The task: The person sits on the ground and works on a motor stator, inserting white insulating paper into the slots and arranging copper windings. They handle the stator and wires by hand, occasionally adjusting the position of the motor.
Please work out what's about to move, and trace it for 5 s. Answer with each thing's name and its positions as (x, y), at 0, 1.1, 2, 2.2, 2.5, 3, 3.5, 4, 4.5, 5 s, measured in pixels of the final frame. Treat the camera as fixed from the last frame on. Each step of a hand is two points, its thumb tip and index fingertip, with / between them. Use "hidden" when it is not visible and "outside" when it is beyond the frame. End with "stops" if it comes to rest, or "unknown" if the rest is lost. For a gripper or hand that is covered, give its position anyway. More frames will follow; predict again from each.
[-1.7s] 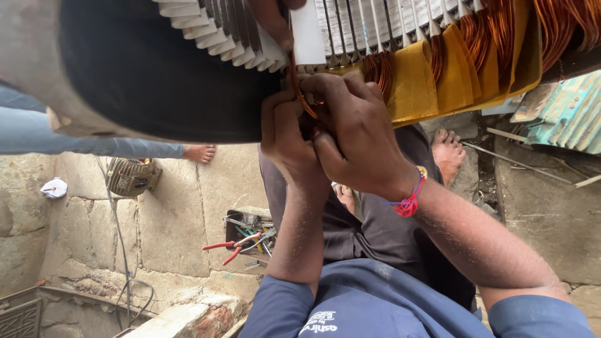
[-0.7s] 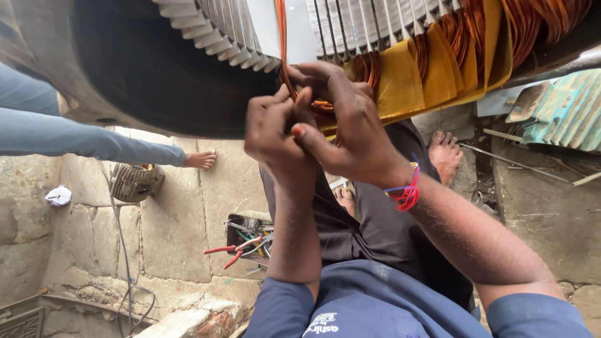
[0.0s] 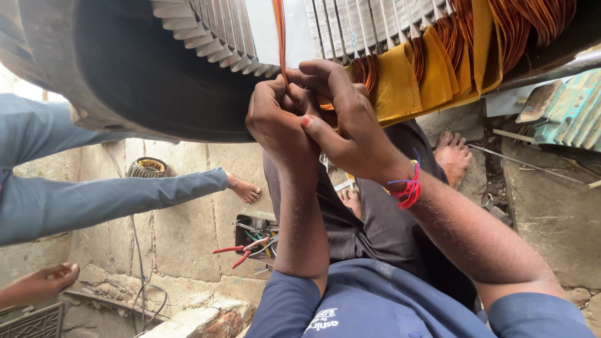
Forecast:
copper wire coil: (324, 106) (324, 107) (324, 106) (326, 107) (326, 106) (324, 106) (288, 99) (291, 102) (292, 103) (298, 112)
left hand: (297, 88)/(292, 92) (297, 88)/(292, 97) (299, 85)/(290, 92) (298, 86)/(291, 102) (298, 83)/(289, 92) (304, 95)/(295, 99) (306, 99)/(286, 105) (298, 94)/(287, 95) (301, 94)/(283, 84) (304, 103)/(285, 81)
right hand: (307, 120)/(305, 66) (306, 116)/(300, 74) (305, 116)/(307, 67) (307, 117)/(307, 67) (304, 119)/(306, 69) (308, 119)/(306, 70) (310, 125)/(311, 57) (312, 133)/(307, 46) (310, 130)/(305, 61) (313, 133)/(302, 70)

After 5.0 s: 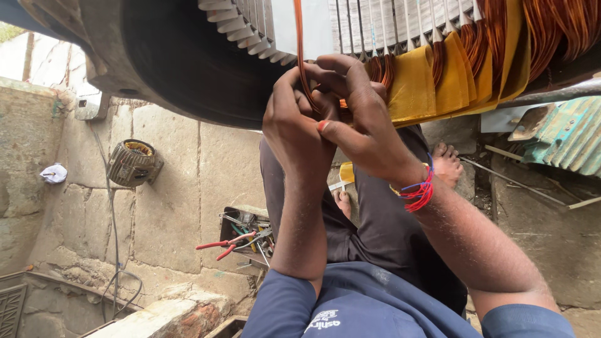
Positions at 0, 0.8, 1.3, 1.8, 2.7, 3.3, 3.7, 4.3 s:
copper wire coil: (315, 105) (336, 106) (337, 105) (332, 106) (337, 104) (332, 101) (328, 97) (327, 99)
left hand: (321, 96)/(304, 72) (314, 93)/(297, 73) (312, 91)/(303, 86) (305, 84)/(298, 84) (313, 89)/(305, 80) (307, 84)/(306, 91) (304, 86)/(297, 82) (305, 86)/(301, 92)
right hand: (328, 127)/(323, 61) (323, 129)/(328, 53) (324, 123)/(335, 52) (319, 132)/(319, 55) (327, 124)/(324, 61) (325, 129)/(313, 74) (321, 124)/(307, 68) (320, 125)/(307, 74)

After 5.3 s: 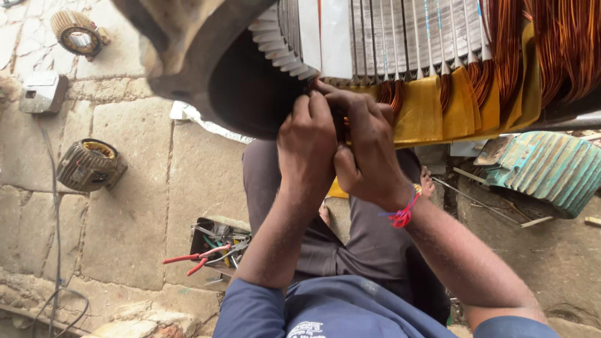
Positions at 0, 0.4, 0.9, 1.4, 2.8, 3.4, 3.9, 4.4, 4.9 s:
copper wire coil: (346, 119) (348, 126) (344, 135) (347, 133) (342, 126) (342, 131) (340, 126) (342, 127) (346, 129)
left hand: (321, 115)/(317, 104) (323, 118)/(317, 101) (321, 121)/(316, 102) (323, 120)/(316, 102) (321, 129)/(316, 119) (317, 141)/(314, 134) (310, 130)/(321, 105) (320, 133)/(325, 114) (330, 136)/(327, 117)
right hand: (342, 148)/(329, 96) (341, 147)/(329, 97) (339, 151)/(329, 99) (338, 151)/(329, 99) (344, 137)/(343, 113) (351, 138)/(348, 115) (348, 132)/(347, 114) (347, 134)/(354, 122) (356, 111)/(362, 86)

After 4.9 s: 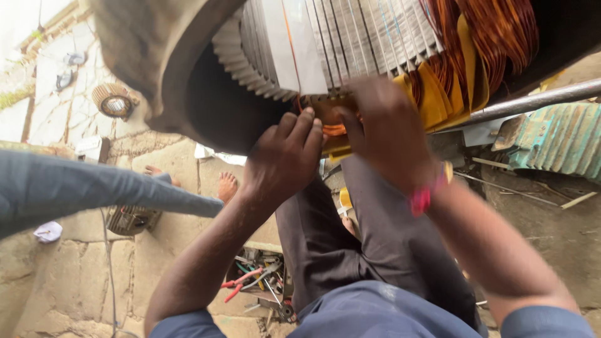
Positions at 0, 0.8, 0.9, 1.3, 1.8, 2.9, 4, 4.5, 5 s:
white insulating paper sheets: (294, 49) (294, 49) (294, 49) (292, 35) (295, 50) outside outside hidden hidden
left hand: (319, 138)/(314, 121) (314, 140)/(308, 120) (314, 140)/(308, 123) (315, 138)/(307, 122) (315, 138)/(307, 131) (326, 142)/(318, 130) (327, 133)/(315, 125) (327, 139)/(310, 125) (321, 138)/(310, 120)
right hand: (339, 112)/(340, 89) (287, 55)/(287, 38) (282, 83)/(289, 49) (295, 51)/(304, 43) (299, 49)/(301, 46) outside outside (326, 140)/(324, 124) (328, 139)/(326, 126)

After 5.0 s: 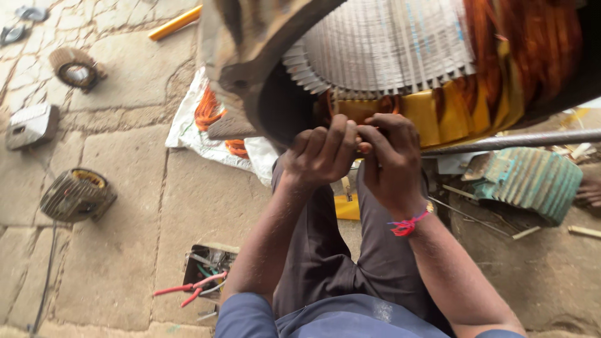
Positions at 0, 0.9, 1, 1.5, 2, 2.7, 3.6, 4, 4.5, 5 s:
copper wire coil: (362, 136) (361, 131) (361, 131) (361, 136) (365, 139) (378, 131) (388, 109) (391, 108) (381, 128) (374, 130)
left hand: (360, 136)/(347, 119) (352, 134)/(343, 122) (350, 136)/(345, 119) (344, 146)/(340, 135) (344, 142)/(344, 135) (353, 142)/(345, 141) (375, 129)/(362, 120) (395, 141)/(374, 116) (367, 139)/(355, 138) (355, 139)/(357, 122)
right hand: (363, 139)/(361, 127) (365, 136)/(368, 126) (363, 136)/(369, 127) (364, 140)/(368, 133) (373, 142)/(378, 131) (393, 139)/(400, 127) (387, 134)/(385, 129) (394, 141)/(389, 131) (387, 133)/(389, 131) (381, 134)/(382, 122)

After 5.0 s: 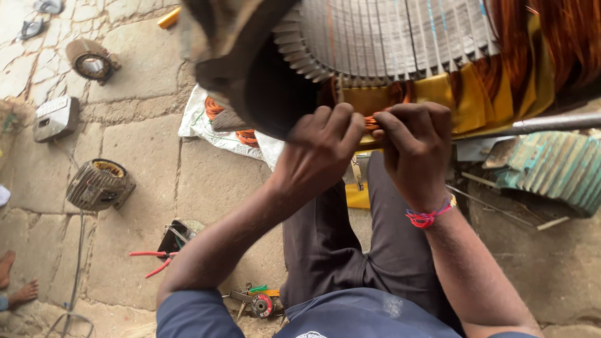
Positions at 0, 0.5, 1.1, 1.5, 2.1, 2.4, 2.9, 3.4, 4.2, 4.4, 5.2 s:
copper wire coil: (370, 122) (365, 124) (358, 129) (357, 123) (358, 126) (360, 127) (358, 122) (356, 117) (363, 124) (359, 123) (363, 127)
left hand: (351, 132)/(352, 115) (340, 122)/(339, 109) (335, 126)/(332, 109) (339, 121)/(333, 107) (341, 119)/(337, 104) (341, 122)/(335, 109) (336, 121)/(334, 106) (337, 115)/(335, 102) (344, 119)/(341, 106) stops

